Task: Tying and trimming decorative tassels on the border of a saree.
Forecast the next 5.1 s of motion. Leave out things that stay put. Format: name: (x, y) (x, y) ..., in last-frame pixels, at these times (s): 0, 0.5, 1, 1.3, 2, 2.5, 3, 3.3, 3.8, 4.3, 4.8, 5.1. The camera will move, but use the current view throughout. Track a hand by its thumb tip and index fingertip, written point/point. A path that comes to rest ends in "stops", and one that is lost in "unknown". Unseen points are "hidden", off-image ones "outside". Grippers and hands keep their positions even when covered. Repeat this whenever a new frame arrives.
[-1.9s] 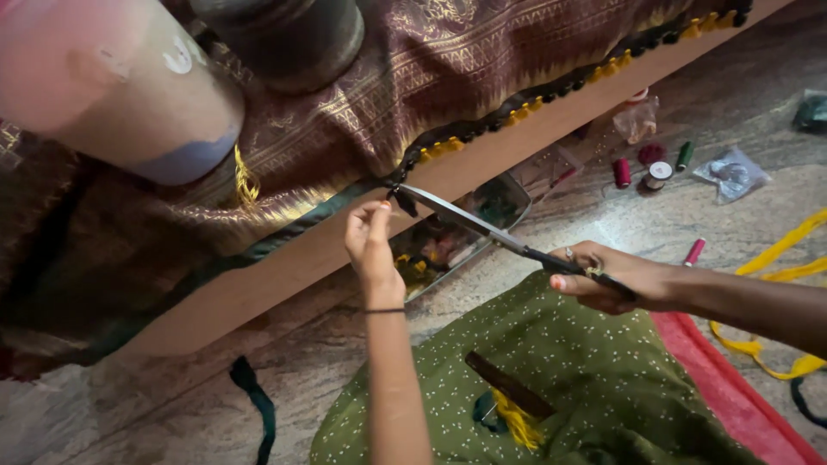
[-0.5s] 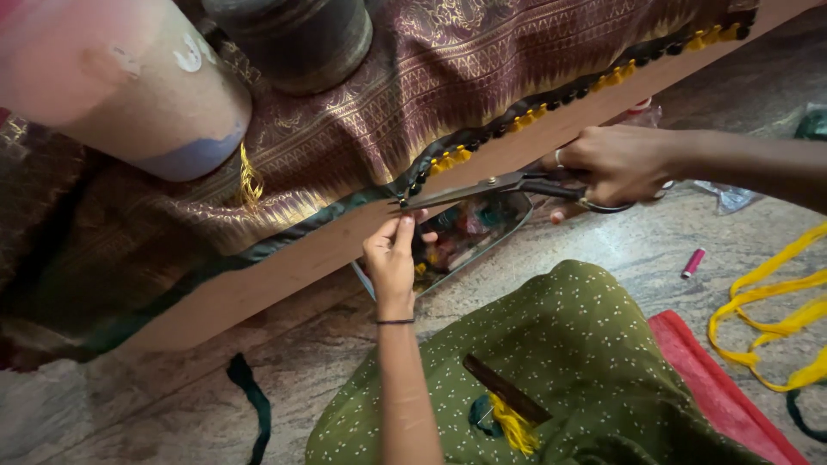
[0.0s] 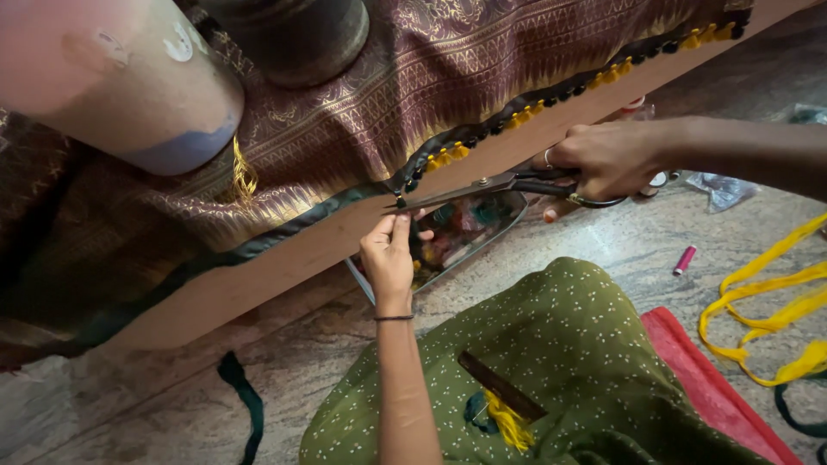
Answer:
large black-handled scissors: (504, 182) (512, 181) (612, 398) (597, 446) hidden hidden hidden hidden hidden hidden hidden hidden
maroon and gold saree: (384, 114) (387, 112) (361, 117) (361, 117) (361, 117) (361, 117) (355, 119) (361, 120) (381, 111) (374, 111) stops
dark green thread tuft: (415, 238) (420, 234) (413, 240) (421, 249) (398, 263) hidden hidden hidden hidden hidden hidden hidden
left hand: (403, 212)/(418, 209) (407, 209)/(420, 207) (397, 215)/(410, 210) (403, 223)/(417, 218) (384, 247)/(380, 255) (371, 199)/(376, 204) (378, 198)/(389, 204) (399, 195)/(401, 190) (417, 184)/(417, 175) (418, 183)/(439, 182) (401, 179)/(417, 172) (428, 180)/(438, 174)
right hand: (570, 202)/(558, 185) (563, 219)/(583, 190) (635, 432)/(640, 396) (594, 400)/(590, 391) (575, 351)/(577, 339) (450, 217)/(441, 199) (443, 183)/(447, 169) (534, 100)/(514, 110) (653, 33)/(632, 40) (640, 34)/(626, 40) (634, 41)/(617, 47) (625, 49)/(616, 49)

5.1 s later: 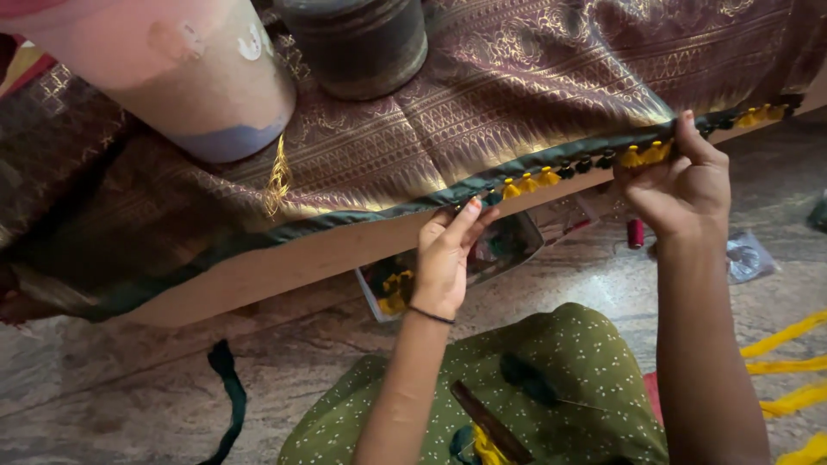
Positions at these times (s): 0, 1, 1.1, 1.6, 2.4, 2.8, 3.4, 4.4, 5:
maroon and gold saree: (429, 132) (429, 131) (428, 130) (430, 132) (432, 130) (436, 130) (435, 132) (440, 123) (483, 114)
left hand: (471, 206)/(480, 202) (489, 201)/(495, 198) (487, 201)/(492, 198) (503, 201)/(513, 198) (456, 208)/(516, 171) (541, 180)/(549, 175) (551, 195)/(550, 188) (498, 160)/(552, 147) (517, 167)/(582, 150)
right hand: (691, 113)/(681, 111) (686, 120)/(665, 117) (688, 120)/(670, 120) (686, 122)/(670, 120) (762, 108)/(727, 115) outside/(803, 98) outside/(821, 89) unknown

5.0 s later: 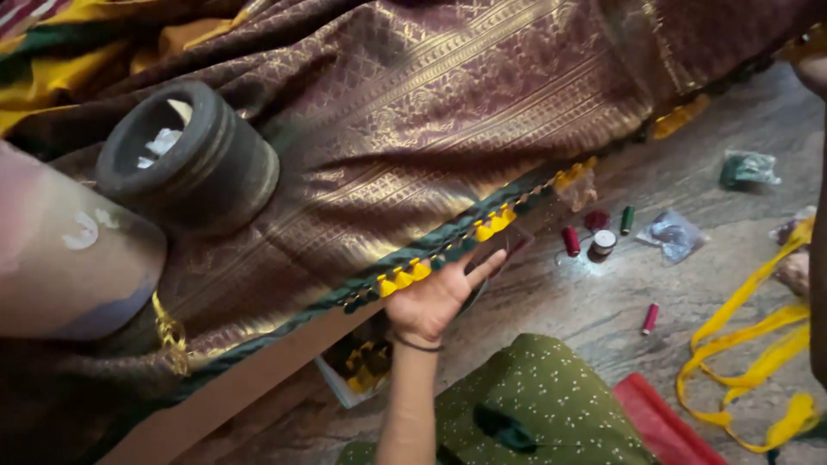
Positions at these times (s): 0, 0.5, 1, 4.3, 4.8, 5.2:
maroon and gold saree: (329, 213) (328, 196) (314, 175) (293, 201) (306, 210) (317, 218)
left hand: (388, 246)/(443, 212) (271, 348)/(279, 316) (302, 294)/(277, 256) (273, 285)/(270, 298) (299, 300)/(298, 299) (347, 281)/(357, 284)

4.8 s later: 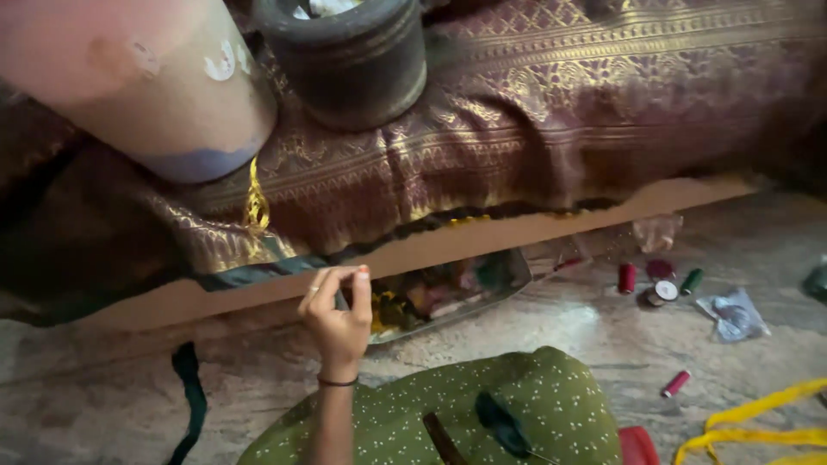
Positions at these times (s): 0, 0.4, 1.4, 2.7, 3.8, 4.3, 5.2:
large black-handled scissors: hidden hidden hidden (674, 376) (619, 445) outside outside
maroon and gold saree: (400, 178) (407, 191) (397, 203) (421, 173) (405, 165) (393, 158) (374, 156)
dark stone mortar: (346, 54) (346, 54) (459, 90) (462, 122) stops
small dark green tassel: hidden hidden hidden (488, 259) (471, 236) (488, 243) hidden
left hand: (363, 269)/(361, 267) (413, 268)/(421, 276) (438, 281)/(453, 273) (480, 271)/(479, 262) (464, 259)/(459, 254) (482, 255)/(482, 249) (403, 272)/(407, 294)

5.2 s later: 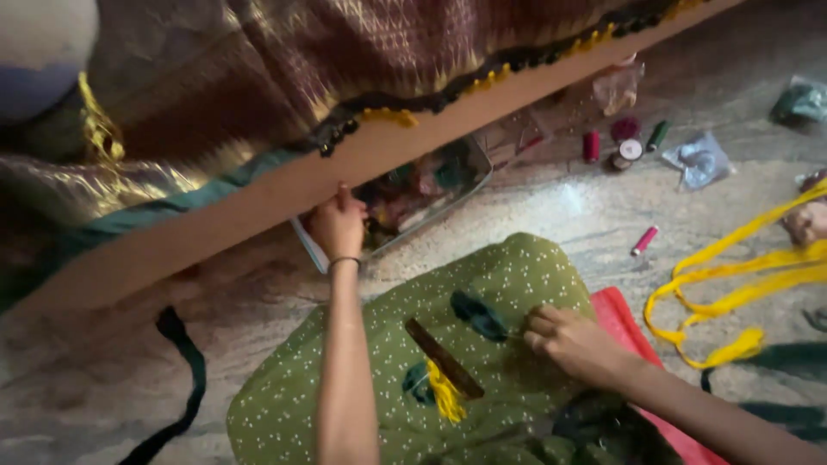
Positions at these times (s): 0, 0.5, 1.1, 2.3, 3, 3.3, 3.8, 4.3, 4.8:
maroon and gold saree: (284, 65) (308, 69) (305, 80) (312, 85) (309, 81) (309, 88) (299, 83) (298, 90) (303, 82)
dark green thread bundle with needle: (479, 315) (481, 313) (473, 238) hidden hidden hidden hidden (390, 212) (392, 218)
left hand: (349, 189)/(361, 212) (412, 141)/(410, 133) (370, 154)/(371, 140) (380, 163)/(387, 162) (383, 164)/(392, 167) (384, 170)/(382, 168) (374, 199)/(357, 170) (363, 200)/(362, 167) (390, 180)/(402, 155)
right hand: (546, 351)/(538, 343) (520, 339)/(518, 332) (456, 219)/(451, 212) (416, 183)/(412, 174) (424, 175)/(433, 157) (401, 167)/(400, 142) (406, 162)/(403, 151) (398, 155)/(392, 144) (393, 155)/(385, 146)

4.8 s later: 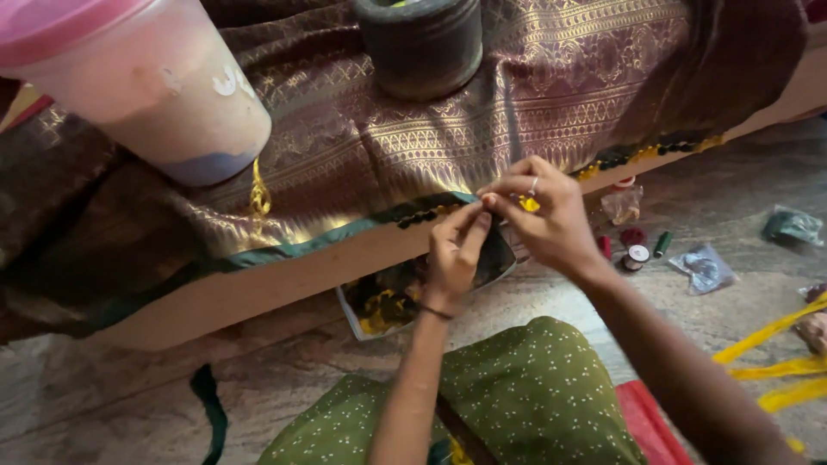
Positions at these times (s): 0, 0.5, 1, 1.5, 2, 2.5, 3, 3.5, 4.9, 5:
maroon and gold saree: (413, 145) (403, 146) (405, 149) (402, 135) (405, 132) (407, 143) (408, 138) (412, 136) (528, 182) (516, 173)
dark green thread bundle with needle: (492, 243) (486, 234) (481, 170) (484, 216) (485, 225) (489, 232) (493, 239) (501, 244) (500, 213) (506, 211)
left hand: (485, 217)/(492, 200) (476, 208)/(488, 209) (475, 211)/(489, 205) (477, 216)/(463, 201) (477, 214)/(468, 219) (484, 225)/(477, 225) (488, 219)/(488, 216) (499, 226)/(489, 226) (498, 192)/(508, 186) (502, 189)/(513, 191)
right hand: (496, 196)/(490, 190) (484, 162)/(480, 162) (499, 84)/(494, 86) (537, 224)/(536, 220) (498, 314)/(494, 291) (487, 208)/(481, 222) (495, 227)/(480, 227) (505, 197)/(496, 200) (477, 379)/(482, 374) (463, 402)/(472, 384)

